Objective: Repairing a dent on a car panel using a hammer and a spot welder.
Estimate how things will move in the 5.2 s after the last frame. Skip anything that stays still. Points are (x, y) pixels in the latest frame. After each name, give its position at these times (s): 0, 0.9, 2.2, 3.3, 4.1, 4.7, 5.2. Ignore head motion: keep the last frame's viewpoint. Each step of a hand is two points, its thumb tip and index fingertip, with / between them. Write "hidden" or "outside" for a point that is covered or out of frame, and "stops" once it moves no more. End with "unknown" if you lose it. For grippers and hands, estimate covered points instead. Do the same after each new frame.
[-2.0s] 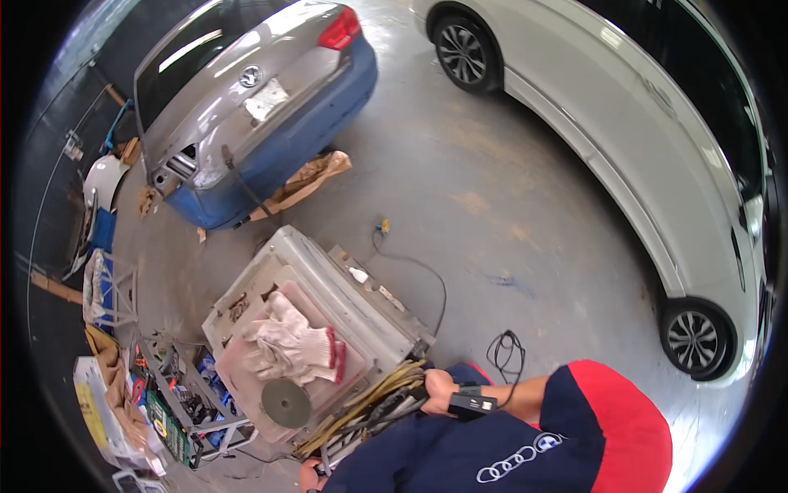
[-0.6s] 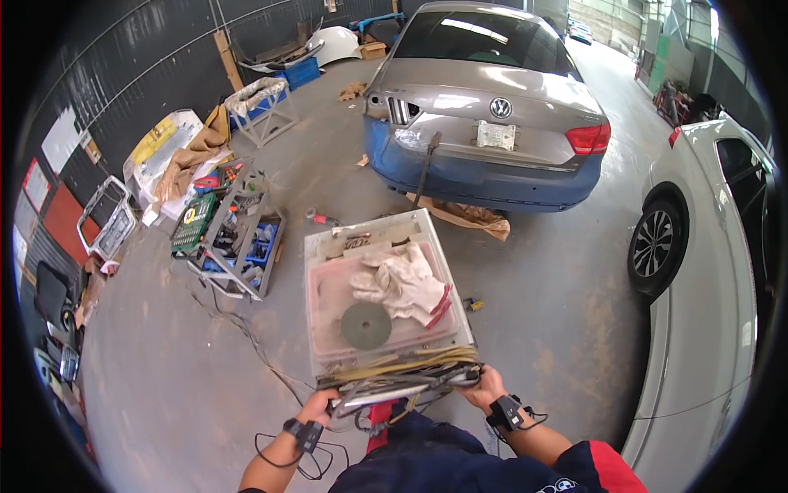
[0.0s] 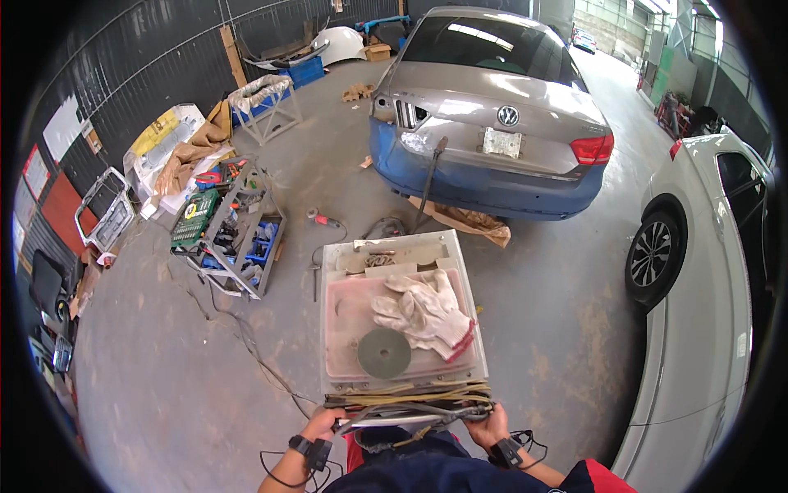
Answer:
grey spot welder machine on a cart: (401, 323) (423, 318) (412, 305) stops
left hand: (346, 416)/(352, 409) (344, 395)/(355, 401) (255, 269)/(259, 270) (249, 172)/(251, 175) (390, 87)/(397, 80) stops
right hand: (489, 401)/(475, 392) (506, 390)/(495, 383) (303, 373)/(305, 375) (385, 215)/(400, 212) (402, 246)/(423, 244) stops

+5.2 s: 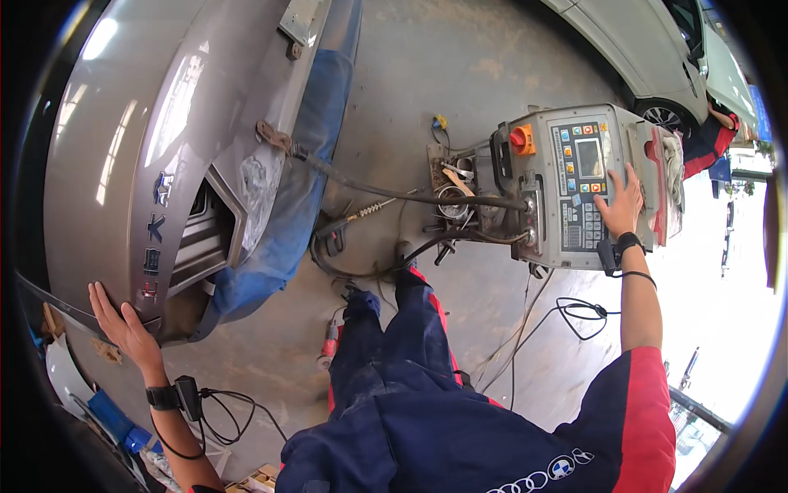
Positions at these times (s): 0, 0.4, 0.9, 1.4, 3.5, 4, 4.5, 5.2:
slide hammer dent puller with welding gun: (362, 213) (362, 213) (362, 213) (362, 213) (369, 240) (403, 289) (406, 309) (365, 266)
right hand: (602, 199)/(614, 171) (602, 200)/(613, 172) (597, 204)/(608, 176) (603, 198)/(616, 176) (376, 226)/(369, 234) (398, 273)/(396, 282) (396, 319)/(400, 321) (365, 302)/(364, 303)

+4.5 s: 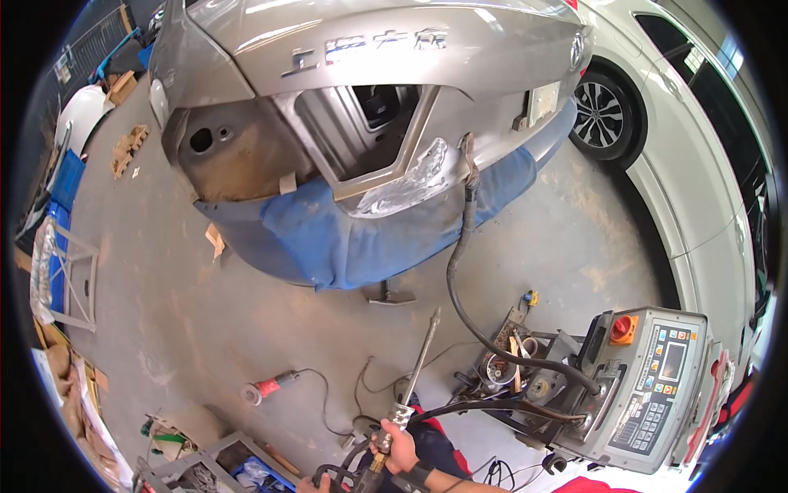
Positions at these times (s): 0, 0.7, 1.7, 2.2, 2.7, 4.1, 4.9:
slide hammer dent puller with welding gun: (396, 422) (416, 324) (416, 294) (418, 298) (421, 297) (418, 298) (423, 289)
left hand: (327, 475)/(333, 478) (445, 491)/outside (470, 470)/(483, 472) (467, 473)/(483, 475) (470, 475)/(484, 469) (463, 480)/(473, 470) (461, 473)/(482, 468)
right hand: (383, 422)/(381, 427) (409, 373)/(401, 375) (418, 326)/(407, 326) (422, 340)/(414, 344) (422, 344)/(425, 336) (416, 357)/(421, 358) (416, 332)/(418, 320)

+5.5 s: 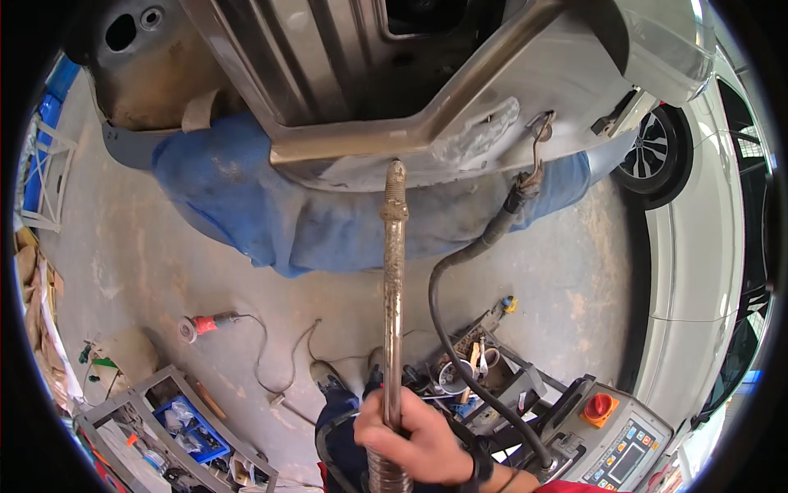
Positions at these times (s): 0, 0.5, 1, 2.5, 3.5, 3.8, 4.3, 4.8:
right hand: (370, 430)/(371, 420) (370, 430)/(387, 387) (381, 423)/(377, 412) (371, 434)/(368, 429) (347, 434)/(364, 419) (349, 423)/(363, 412) (346, 406)/(359, 370) (358, 423)/(363, 410)

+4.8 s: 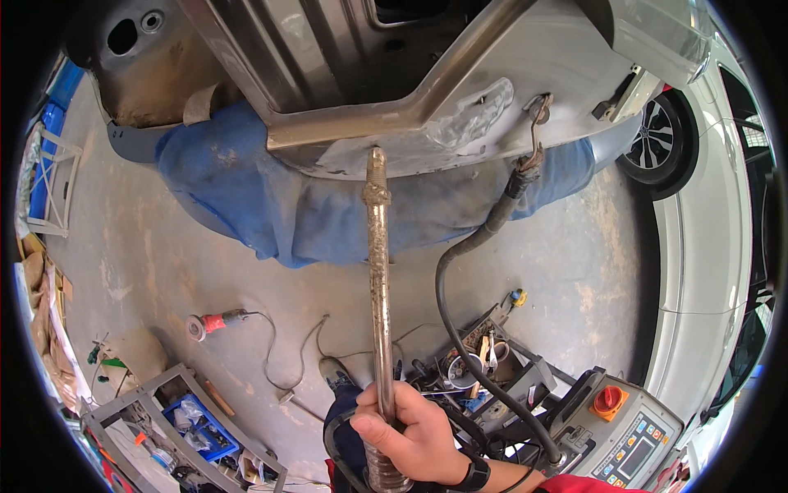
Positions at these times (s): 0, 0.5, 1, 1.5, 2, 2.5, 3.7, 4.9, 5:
slide hammer dent puller with welding gun: (383, 339) (381, 334) (369, 341) (365, 336) (378, 339) (404, 331) stops
left hand: outside outside outside outside (377, 492)/outside outside/(381, 492) stops
right hand: (359, 416)/(366, 403) (353, 420)/(369, 406) (354, 430)/(362, 426) (345, 421)/(345, 398) (369, 425)/(364, 414) (328, 431)/(351, 397) (337, 427)/(351, 416) (342, 441)/(359, 433) (333, 439)/(351, 409)

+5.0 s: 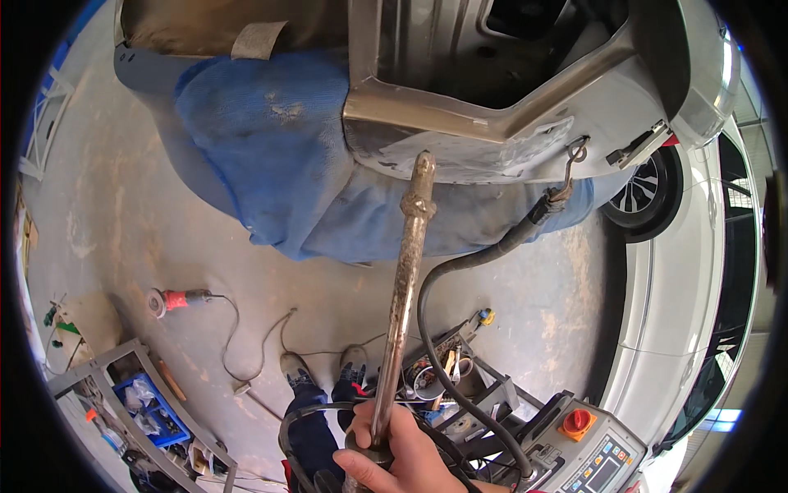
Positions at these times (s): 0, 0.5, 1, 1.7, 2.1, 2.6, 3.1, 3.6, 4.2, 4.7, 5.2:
slide hammer dent puller with welding gun: (395, 343) (392, 336) (395, 334) (385, 342) (370, 338) (359, 341) (341, 337) (338, 335) (335, 336) stops
right hand: (341, 458)/(361, 425) (346, 462)/(365, 415) (346, 446)/(361, 416) (357, 433)/(347, 423) (401, 426)/(376, 448) (394, 443)/(368, 460) (366, 435)/(351, 445) (361, 435)/(349, 445) (353, 432)/(348, 439) (339, 417)/(331, 403) (378, 427)/(362, 445)

